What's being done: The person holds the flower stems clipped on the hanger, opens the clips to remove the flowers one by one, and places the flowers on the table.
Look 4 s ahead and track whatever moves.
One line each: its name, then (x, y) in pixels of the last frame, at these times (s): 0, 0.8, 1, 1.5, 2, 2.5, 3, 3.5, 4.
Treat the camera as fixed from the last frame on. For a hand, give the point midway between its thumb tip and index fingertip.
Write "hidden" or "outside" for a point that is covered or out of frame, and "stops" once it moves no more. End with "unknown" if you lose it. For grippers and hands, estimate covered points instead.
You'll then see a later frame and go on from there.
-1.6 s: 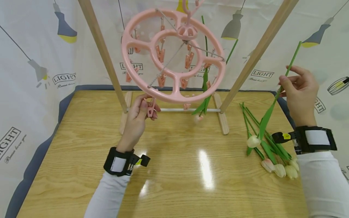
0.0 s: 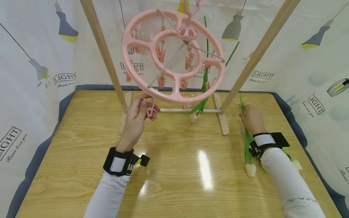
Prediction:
white tulip: (247, 139) (241, 143) (241, 144) (241, 132) stops
left hand: (151, 98) (152, 98) (152, 97) (153, 97) (154, 98) (155, 99) (153, 97) (156, 98) (174, 106)
right hand: (239, 110) (235, 118) (235, 120) (232, 118) (217, 99) (212, 85) (206, 94) (204, 99) (199, 106)

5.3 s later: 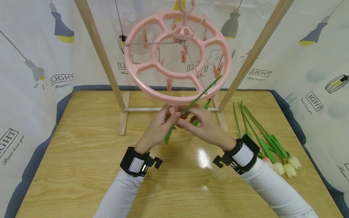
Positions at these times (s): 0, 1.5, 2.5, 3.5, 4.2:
pink round clip hanger: (178, 56) (169, 56) (165, 56) (159, 58) (167, 57)
pink tulip: (185, 110) (185, 112) (184, 111) (184, 109) (195, 107)
left hand: (181, 109) (178, 107) (175, 108) stops
right hand: (179, 117) (200, 96) (192, 102) (192, 101) (203, 97)

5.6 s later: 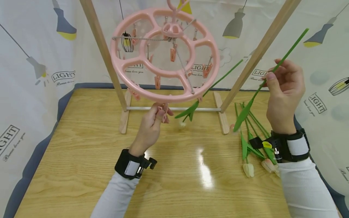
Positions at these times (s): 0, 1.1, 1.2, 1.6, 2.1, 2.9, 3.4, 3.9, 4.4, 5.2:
pink tulip: (254, 97) (288, 97) (291, 98) (294, 110) (294, 110) (285, 116) (280, 122) (265, 126) (264, 126) (277, 136)
right hand: (268, 69) (295, 65) (297, 67) (293, 74) (283, 89) (275, 102) (269, 111) (257, 119) (254, 121) unknown

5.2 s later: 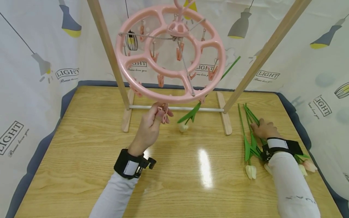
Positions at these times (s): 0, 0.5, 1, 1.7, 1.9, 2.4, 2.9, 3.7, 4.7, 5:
pink tulip: (278, 137) (283, 143) stops
white tulip: (201, 102) (201, 102) (201, 102) (201, 102) (201, 102) (203, 107) (199, 112) (185, 114) stops
left hand: (168, 107) (169, 106) (167, 105) (166, 107) (166, 107) (169, 109) (169, 114) (181, 107) (179, 106) (178, 107)

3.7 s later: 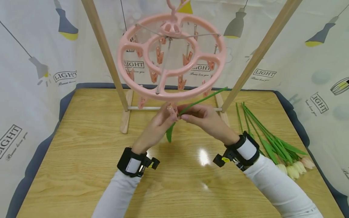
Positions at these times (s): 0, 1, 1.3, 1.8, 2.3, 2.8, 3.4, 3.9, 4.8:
white tulip: (181, 113) (180, 109) (180, 110) (179, 110) (179, 110) (179, 112) (183, 113) (199, 110) (230, 101)
left hand: (178, 107) (175, 106) (174, 107) (172, 108) (173, 108) (172, 107) (170, 108) (169, 108) (165, 105)
right hand: (181, 113) (200, 98) (199, 99) (200, 97) (193, 99) (194, 98) (196, 97) (210, 92) (248, 74)

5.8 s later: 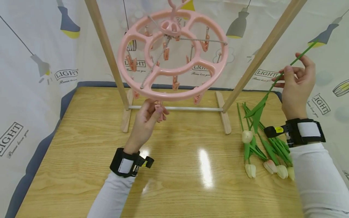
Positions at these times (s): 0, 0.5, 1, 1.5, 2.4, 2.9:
white tulip: (268, 95) (283, 104) (285, 119) (278, 127) (261, 139) (259, 140)
right hand: (286, 63) (288, 71) (280, 87) (267, 103) (255, 115) (251, 117)

